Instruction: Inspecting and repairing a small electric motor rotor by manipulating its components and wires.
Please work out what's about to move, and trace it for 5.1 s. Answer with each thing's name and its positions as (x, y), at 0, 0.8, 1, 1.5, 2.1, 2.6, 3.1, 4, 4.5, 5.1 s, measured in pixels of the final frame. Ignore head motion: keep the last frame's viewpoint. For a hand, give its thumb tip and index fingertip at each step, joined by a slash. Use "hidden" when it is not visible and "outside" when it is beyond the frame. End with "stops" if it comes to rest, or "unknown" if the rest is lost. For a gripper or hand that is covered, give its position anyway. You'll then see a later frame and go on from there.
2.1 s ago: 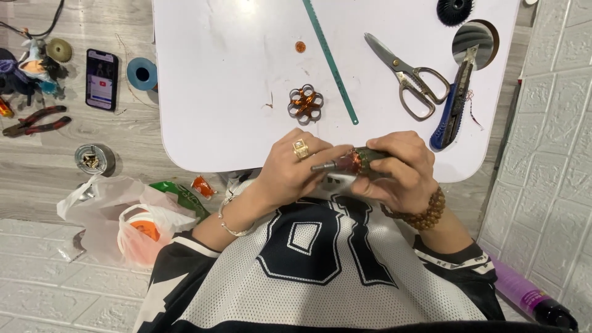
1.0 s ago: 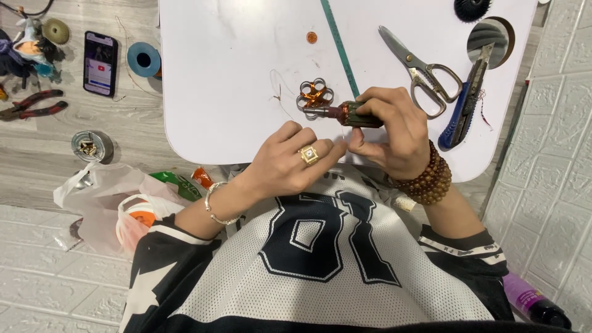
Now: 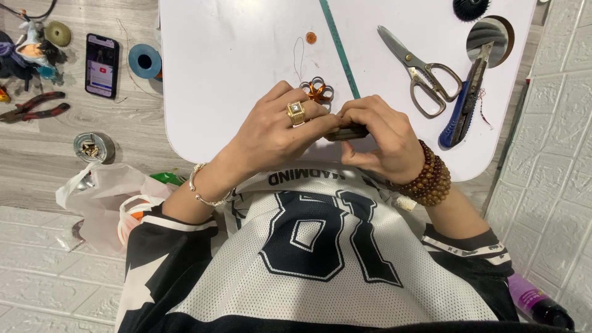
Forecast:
screwdriver with dark green and red handle: (342, 131) (339, 153) (340, 155) (341, 164) (340, 166) (343, 162) (351, 142) (353, 103) (354, 100) (345, 115)
thin copper wire: (299, 59) (340, 137) (339, 139) (339, 145) (340, 147) (341, 143) hidden hidden hidden hidden
left hand: (335, 123)/(336, 120) (331, 135)/(335, 136) (329, 136)/(334, 137) (328, 138)/(334, 139) (330, 141)/(336, 140) (332, 137)/(337, 138) (336, 140)/(339, 134) (328, 130)/(331, 130) (325, 130)/(328, 130) (330, 108)/(333, 109)
right hand: (338, 134)/(342, 119) (339, 155)/(346, 148) (340, 156)/(346, 151) (341, 160)/(346, 159) (340, 162)/(349, 164) (342, 158)/(351, 157) (350, 145)/(360, 138) (355, 111)/(359, 93) (355, 110)/(361, 89) (342, 122)/(343, 101)

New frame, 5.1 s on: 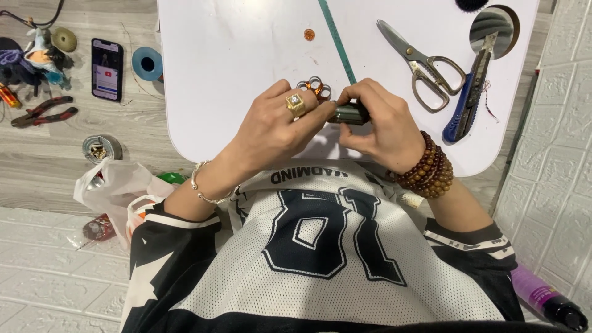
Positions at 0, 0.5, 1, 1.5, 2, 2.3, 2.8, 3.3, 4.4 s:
screwdriver with dark green and red handle: (344, 113) (341, 124) (342, 129) (339, 133) (342, 135) (343, 136) (342, 144) (342, 151) (339, 157)
thin copper wire: hidden hidden (337, 114) (336, 115) (339, 117) (339, 118) (338, 124) (337, 128) (335, 130)
right hand: (341, 120)/(341, 99) (345, 130)/(342, 109) (346, 135)/(345, 117) (342, 138)/(343, 122) (345, 139)/(347, 127) (346, 139)/(350, 130) (343, 148)/(350, 141) (343, 151)/(350, 149) (343, 155)/(348, 156)

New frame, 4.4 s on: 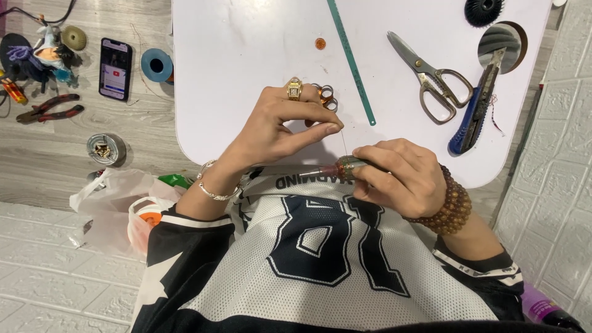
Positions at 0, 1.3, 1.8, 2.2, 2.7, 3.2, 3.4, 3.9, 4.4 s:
screwdriver with dark green and red handle: (348, 168) (348, 183) (350, 193) (347, 181) (362, 130) (351, 137) (356, 136) (355, 140) (355, 146)
flower-shaped metal rotor with copper windings: (323, 99) (323, 99) (323, 99) (323, 99) (296, 110) stops
thin copper wire: (344, 142) (343, 150) (346, 157) (339, 149) hidden hidden hidden hidden hidden
left hand: (335, 126)/(339, 126) (331, 130)/(335, 130) (336, 139)/(341, 139) (327, 130)/(330, 129) (311, 186)/(309, 155) (347, 150)/(354, 122) (347, 150)/(354, 122) (357, 153)/(368, 131) (360, 143)/(368, 132)
right hand: (351, 166)/(356, 168) (349, 190)/(355, 185) (356, 206)/(354, 199) (350, 192)/(355, 183) (362, 133)/(368, 128) (348, 146)/(360, 136) (358, 139)/(371, 128) (363, 146)/(378, 135) (359, 149)/(374, 148)

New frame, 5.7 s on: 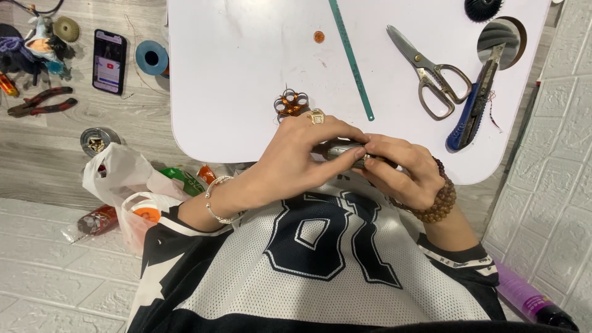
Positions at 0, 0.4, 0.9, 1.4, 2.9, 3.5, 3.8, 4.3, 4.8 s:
screwdriver with dark green and red handle: (342, 152) (344, 154) (343, 153) (344, 153) (356, 140) (357, 151) (355, 150) (363, 146) (351, 137)
left hand: (358, 152)/(366, 138) (360, 157)/(366, 142) (359, 157)/(366, 141) (358, 158)/(366, 142) (348, 143)/(362, 127) (356, 157)/(363, 138) (355, 155)/(360, 137) (356, 162)/(359, 139) (346, 151)/(347, 129)
right hand: (360, 161)/(367, 160) (360, 160)/(370, 162) (357, 152)/(369, 162) (359, 159)/(377, 163) (361, 143)/(356, 142) (352, 152)/(359, 155) (353, 148)/(358, 154) (359, 140)/(370, 152) (345, 134)/(358, 144)

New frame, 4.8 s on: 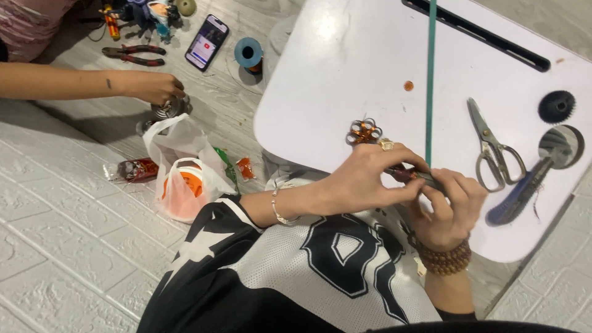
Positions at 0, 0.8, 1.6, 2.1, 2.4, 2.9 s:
screwdriver with dark green and red handle: (422, 179) (431, 187) (440, 176) (440, 160) (433, 157) (440, 153)
thin copper wire: hidden hidden (415, 186) (395, 168) (393, 165) hidden
left hand: (417, 187)/(425, 170) (427, 188)/(435, 175) (398, 172)/(413, 146) (228, 78)/(232, 67) (204, 93)/(193, 86) (226, 106)/(196, 99)
right hand: (411, 175)/(425, 186) (429, 184)/(432, 192) (437, 179)/(455, 178) (435, 157)/(452, 159) (426, 156)/(444, 153) (433, 158)/(450, 149)

